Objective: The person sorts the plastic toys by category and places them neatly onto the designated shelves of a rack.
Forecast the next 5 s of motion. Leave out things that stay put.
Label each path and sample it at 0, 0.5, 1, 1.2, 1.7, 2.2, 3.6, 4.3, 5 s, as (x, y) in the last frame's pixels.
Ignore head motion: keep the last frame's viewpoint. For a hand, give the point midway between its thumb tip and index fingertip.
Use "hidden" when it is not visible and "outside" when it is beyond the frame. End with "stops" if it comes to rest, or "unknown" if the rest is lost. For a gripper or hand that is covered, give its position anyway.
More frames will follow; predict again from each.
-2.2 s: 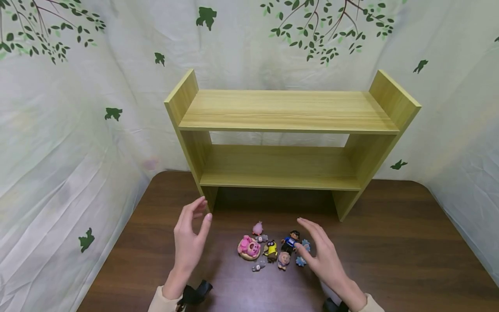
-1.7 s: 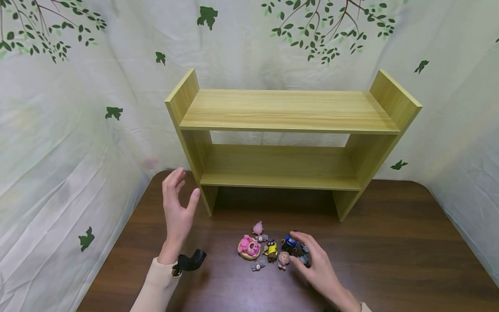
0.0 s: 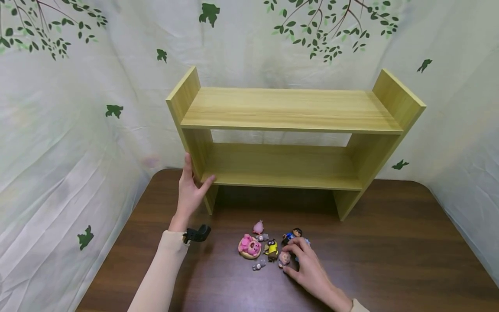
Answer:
pink-hooded doll figurine: (285, 258) (285, 259) (283, 242) (281, 233) (271, 210) (260, 191) (229, 166) (223, 166) (221, 166)
right hand: (276, 260) (276, 260) (274, 243) (272, 234) (263, 209) (251, 189) (219, 166) (214, 165) (213, 163)

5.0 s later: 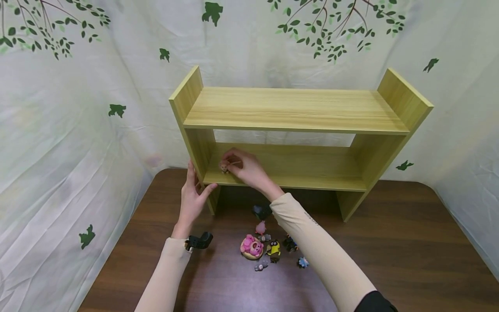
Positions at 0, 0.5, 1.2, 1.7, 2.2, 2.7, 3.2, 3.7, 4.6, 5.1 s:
right hand: (216, 163) (221, 160) (243, 169) (250, 192) (259, 216) (265, 236) (268, 242) (266, 247) (263, 253) (265, 252)

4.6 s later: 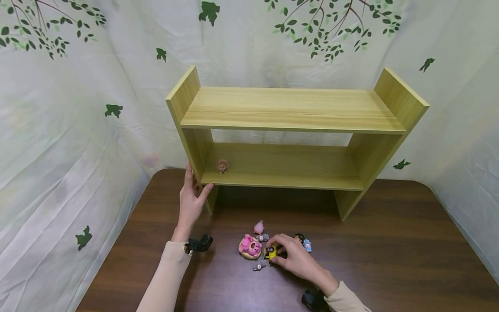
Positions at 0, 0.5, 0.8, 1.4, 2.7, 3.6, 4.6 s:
yellow minion figurine: (271, 254) (270, 256) (274, 245) (270, 211) (256, 177) hidden (251, 166)
right hand: (261, 252) (263, 252) (266, 242) (263, 208) (251, 174) unknown

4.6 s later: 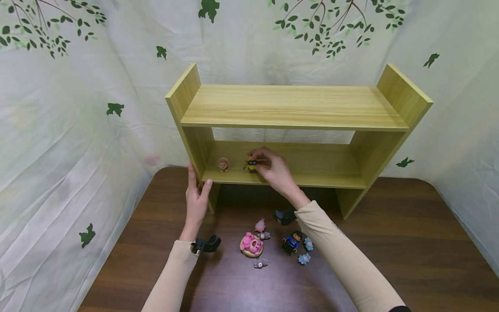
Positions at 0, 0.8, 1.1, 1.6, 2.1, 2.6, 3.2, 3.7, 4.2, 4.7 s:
right hand: (245, 163) (249, 164) (257, 165) (265, 174) (273, 188) (281, 205) (292, 225) (298, 238) (299, 242) (298, 242)

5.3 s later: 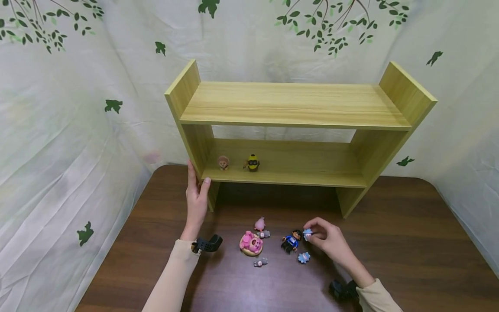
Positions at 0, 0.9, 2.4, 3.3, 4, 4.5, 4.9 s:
small light-blue figurine: (307, 234) (300, 208) (289, 174) (284, 167) stops
right hand: (298, 233) (291, 208) (280, 172) (274, 167) (272, 167) (271, 166) (276, 164)

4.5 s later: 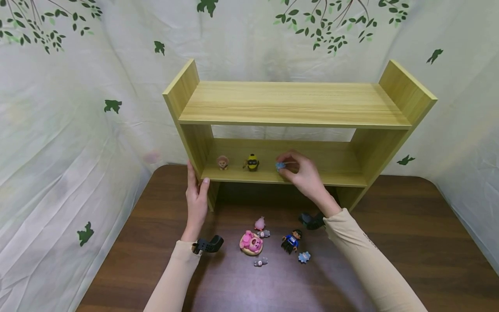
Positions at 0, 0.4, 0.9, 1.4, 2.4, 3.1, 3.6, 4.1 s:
right hand: (270, 166) (276, 164) (286, 170) (293, 186) (295, 228) (293, 254) (293, 259) (290, 251)

